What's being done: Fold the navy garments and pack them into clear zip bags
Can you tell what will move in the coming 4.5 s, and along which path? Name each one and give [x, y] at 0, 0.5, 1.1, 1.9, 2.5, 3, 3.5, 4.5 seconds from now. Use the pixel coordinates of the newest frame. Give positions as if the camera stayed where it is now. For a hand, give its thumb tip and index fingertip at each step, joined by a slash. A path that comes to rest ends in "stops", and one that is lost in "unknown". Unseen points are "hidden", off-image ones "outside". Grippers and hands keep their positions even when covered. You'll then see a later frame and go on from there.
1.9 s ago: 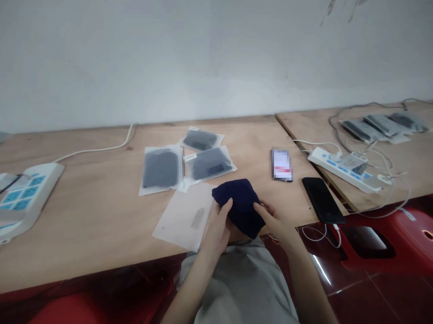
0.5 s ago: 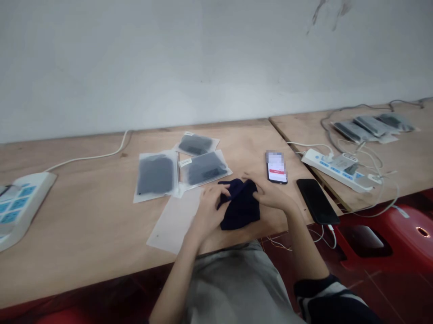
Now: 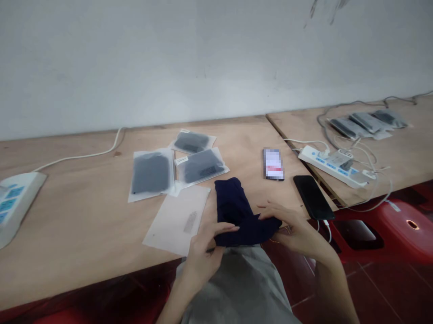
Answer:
navy garment: [240, 218] [241, 155] [242, 210] [244, 210] [242, 208] [244, 217] [245, 214] [247, 221]
left hand: [219, 240]/[232, 230] [225, 128]/[226, 130] [226, 247]/[236, 245] [234, 217]/[237, 205] [245, 241]/[249, 239] [224, 190]/[225, 188] [226, 175]/[228, 175] [229, 203]/[229, 206]
right hand: [274, 232]/[259, 222] [260, 132]/[255, 130] [274, 232]/[262, 227] [262, 232]/[256, 224] [260, 209]/[253, 207] [247, 181]/[247, 175] [245, 174]/[243, 173] [259, 207]/[254, 201]

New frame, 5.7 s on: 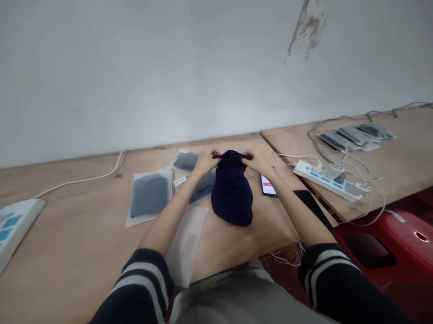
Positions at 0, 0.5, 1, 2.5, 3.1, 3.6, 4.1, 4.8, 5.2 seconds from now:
navy garment: [231, 189] [233, 204] [234, 199] [241, 214] [240, 223] [242, 223] [240, 213] [237, 212] [240, 210]
left hand: [220, 159]/[220, 158] [209, 223]/[220, 217] [235, 218]/[237, 200] [230, 209]/[228, 207] [212, 217]/[219, 224] [219, 241]/[231, 217] [222, 198]/[223, 190] [232, 243]/[229, 235] [242, 222]/[242, 206]
right hand: [244, 161]/[242, 162] [244, 230]/[239, 221] [241, 212]/[236, 199] [252, 202]/[248, 193] [270, 223]/[260, 227] [263, 218]/[254, 213] [251, 190]/[250, 195] [250, 195]/[249, 195] [249, 212]/[255, 209]

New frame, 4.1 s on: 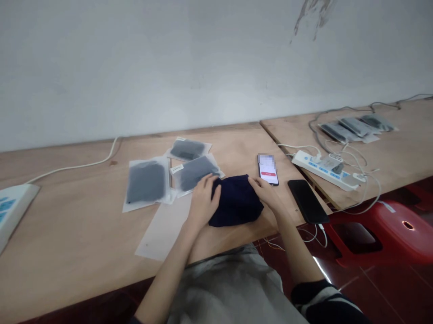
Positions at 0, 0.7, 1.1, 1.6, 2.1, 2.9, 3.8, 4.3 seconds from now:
navy garment: [236, 201] [233, 199] [236, 197] [243, 212] [240, 214] [236, 215] [238, 221] [235, 222]
left hand: [219, 186]/[220, 177] [228, 228]/[225, 221] [238, 209]/[239, 194] [231, 208]/[233, 202] [233, 200]/[237, 186] [216, 205]/[220, 210] [239, 228]/[229, 192] [188, 240]/[187, 233]
right hand: [249, 179]/[247, 183] [247, 183]/[246, 184] [245, 200]/[252, 197] [253, 194]/[258, 187] [252, 198]/[254, 190] [261, 226]/[243, 212] [237, 215]/[239, 207] [240, 219]/[238, 208]

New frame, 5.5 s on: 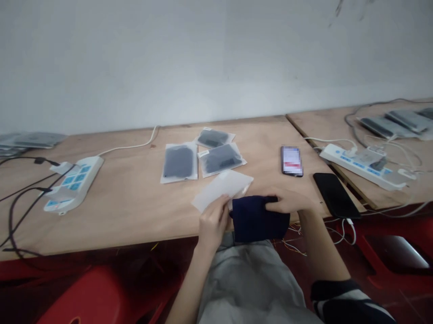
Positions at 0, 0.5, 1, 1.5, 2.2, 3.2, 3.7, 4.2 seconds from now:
navy garment: [258, 218] [257, 208] [254, 203] [249, 212] [244, 207] [253, 196] [252, 198] [249, 204]
clear zip bag: [223, 190] [230, 184] [226, 185] [226, 186] [218, 188] [220, 198] [220, 191] [224, 195]
left hand: [226, 206]/[232, 198] [223, 207]/[231, 194] [223, 207]/[227, 194] [222, 206]/[232, 194] [220, 220]/[232, 196] [240, 209]/[244, 194] [237, 186]/[239, 189] [240, 187]/[242, 186]
right hand: [265, 206]/[247, 202] [262, 198]/[243, 187] [258, 194]/[242, 184] [250, 202]/[232, 193] [237, 192]/[236, 189] [258, 186]/[261, 180] [254, 186]/[251, 180] [243, 191]/[236, 189]

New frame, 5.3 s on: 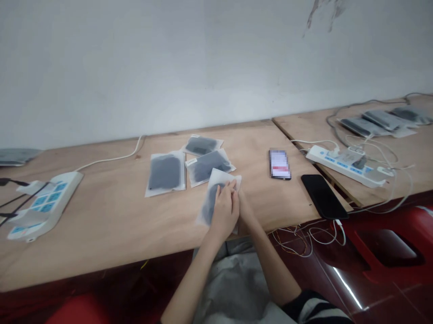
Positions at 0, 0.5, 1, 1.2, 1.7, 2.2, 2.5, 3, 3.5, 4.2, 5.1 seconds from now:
navy garment: [218, 201] [222, 203] [228, 213] [229, 209] [226, 208] [220, 204] [217, 203] [228, 214] [227, 218] [217, 212] [216, 212]
clear zip bag: [219, 199] [222, 202] [227, 213] [228, 209] [225, 208] [219, 203] [216, 202] [228, 214] [227, 217] [217, 212] [216, 212]
left hand: [234, 194]/[240, 188] [210, 187]/[211, 186] [217, 195]/[219, 194] [221, 196]/[222, 193] [220, 197]/[222, 195] [214, 195]/[215, 191] [208, 196]/[208, 192] [203, 201]/[202, 202] [205, 200]/[206, 201] [193, 197]/[190, 189] [198, 210]/[196, 194]

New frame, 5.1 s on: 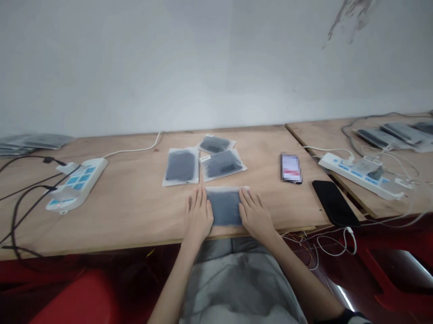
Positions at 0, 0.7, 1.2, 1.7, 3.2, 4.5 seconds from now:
navy garment: [225, 207] [223, 208] [225, 209] [224, 216] [174, 162] [178, 160]
clear zip bag: [225, 207] [223, 208] [225, 209] [224, 216] [174, 163] [177, 161]
zip bag packed with dark garment: [223, 164] [223, 164] [223, 164] [223, 164] [223, 164] [219, 173]
left hand: [209, 203]/[208, 188] [223, 212]/[223, 197] [218, 212]/[205, 199] [196, 215]/[190, 208] [189, 177]/[190, 186] [212, 185]/[206, 169]
right hand: [241, 206]/[238, 192] [235, 210]/[232, 196] [243, 214]/[244, 199] [244, 201]/[243, 197] [222, 194]/[218, 203] [240, 175]/[228, 169]

